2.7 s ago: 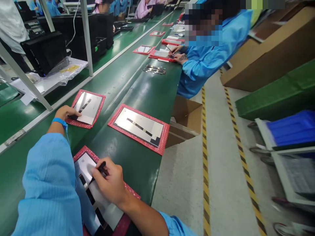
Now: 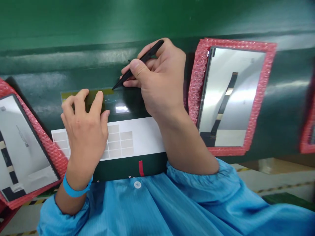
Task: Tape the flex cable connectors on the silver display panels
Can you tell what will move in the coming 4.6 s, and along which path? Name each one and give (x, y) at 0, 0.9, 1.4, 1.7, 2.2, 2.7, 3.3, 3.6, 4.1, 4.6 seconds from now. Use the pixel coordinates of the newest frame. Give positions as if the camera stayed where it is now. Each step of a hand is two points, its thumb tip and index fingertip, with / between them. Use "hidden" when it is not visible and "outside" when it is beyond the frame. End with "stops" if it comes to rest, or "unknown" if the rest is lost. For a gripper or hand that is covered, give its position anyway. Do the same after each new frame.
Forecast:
black tweezers: (138, 64) outside outside (309, 108) (308, 107) (311, 108) outside outside outside outside
small yellow tape piece: (109, 91) (255, 111) (247, 127) (238, 127) (234, 127) (238, 127) (243, 127) (242, 128) (257, 128) (250, 128)
left hand: (103, 112)/(103, 94) (123, 107)/(123, 85) (210, 136)/(225, 124) (206, 138)/(223, 125) (203, 138)/(218, 124) (210, 139)/(230, 126) (214, 140)/(232, 122) (212, 136)/(235, 116) (216, 135)/(230, 114) (214, 134)/(232, 114)
right hand: (126, 59)/(141, 58) outside (304, 92)/(311, 103) (278, 101)/outside (273, 105)/outside (277, 104)/outside (287, 105)/outside (287, 105)/outside outside (307, 102)/outside

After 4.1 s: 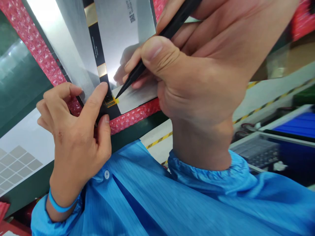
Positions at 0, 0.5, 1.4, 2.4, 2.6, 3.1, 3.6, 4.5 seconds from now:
black tweezers: (157, 45) (153, 46) (154, 43) (168, 42) (157, 50) hidden (13, 143) (4, 147)
small yellow tape piece: (113, 102) (112, 102) (114, 101) (115, 110) (115, 110) (115, 110) (115, 110) hidden
left hand: (104, 118)/(105, 86) (102, 118)/(105, 85) (104, 102)/(97, 81) (100, 101)/(89, 91) (107, 99)/(88, 92) (92, 146)/(93, 140) (52, 156)/(29, 147) (42, 160)/(18, 146)
right hand: (135, 35)/(160, 48) (131, 39)/(168, 45) (127, 45)/(156, 52) (153, 33)/(175, 29) (151, 43)/(172, 36) unknown

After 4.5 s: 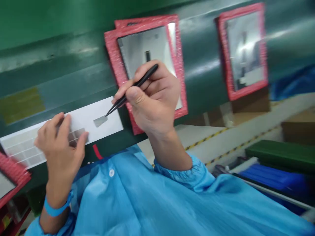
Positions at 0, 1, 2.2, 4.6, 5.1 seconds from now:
black tweezers: (132, 90) (191, 74) (190, 75) hidden (47, 84)
silver display panel on pink bubble wrap: (149, 72) (149, 72) (149, 72) outside outside
small gray tape patch: (100, 121) (157, 106) (155, 107) outside outside
left hand: (86, 133)/(75, 115) (152, 118)/(155, 106) (149, 118)/(158, 105) outside (35, 119)/(40, 107)
right hand: (129, 86)/(137, 82) (175, 73)/(189, 71) (174, 75)/(188, 71) unknown

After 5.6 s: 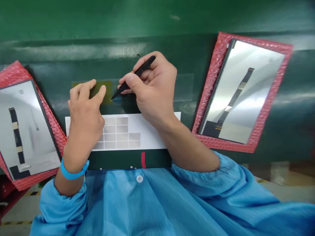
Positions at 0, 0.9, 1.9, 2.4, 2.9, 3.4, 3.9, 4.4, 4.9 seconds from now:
black tweezers: (133, 77) (144, 76) outside outside outside (307, 104) (312, 103) (311, 103) outside
small yellow tape piece: (108, 100) (111, 100) (191, 104) (216, 104) (279, 113) (235, 115) (238, 115) (237, 115) (229, 115)
left hand: (94, 102)/(108, 89) (95, 99)/(107, 89) (203, 107)/(201, 110) (230, 109)/(228, 107) (244, 115)/(244, 114) (223, 116)/(231, 108) (218, 119)/(231, 108) (224, 122)/(240, 115) (227, 125)/(234, 115)
right hand: (119, 73)/(134, 73) (132, 64)/(146, 67) unknown

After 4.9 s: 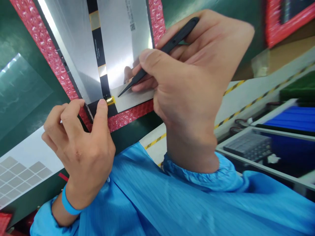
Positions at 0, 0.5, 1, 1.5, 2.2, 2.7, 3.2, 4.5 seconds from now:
black tweezers: (158, 56) (159, 59) (156, 64) (38, 160) (30, 161) (25, 177) (135, 61) (129, 51)
small gray tape patch: hidden hidden hidden (39, 178) (39, 178) (24, 203) (110, 107) (102, 101)
left hand: (104, 122)/(109, 103) (119, 124)/(117, 96) (107, 127)/(102, 104) (47, 179)/(29, 168) (59, 174)/(38, 164) (49, 175)/(32, 165) (90, 124)/(92, 110) (97, 124)/(105, 110)
right hand: (137, 55)/(156, 57) (141, 53)/(160, 54) (142, 55)/(157, 57) (22, 165)/(44, 150) (16, 171)/(31, 152) outside/(41, 150) (113, 50)/(137, 48) (102, 53)/(130, 53)

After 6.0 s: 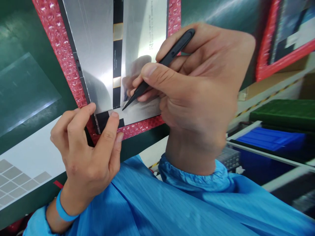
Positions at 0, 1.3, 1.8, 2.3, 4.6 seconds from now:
black tweezers: (159, 68) (174, 54) (165, 55) (148, 57) (90, 105)
silver display panel on pink bubble wrap: (121, 43) (121, 43) (104, 70) (104, 67) hidden
small gray tape patch: (117, 113) (99, 128) (101, 111) (99, 109) hidden

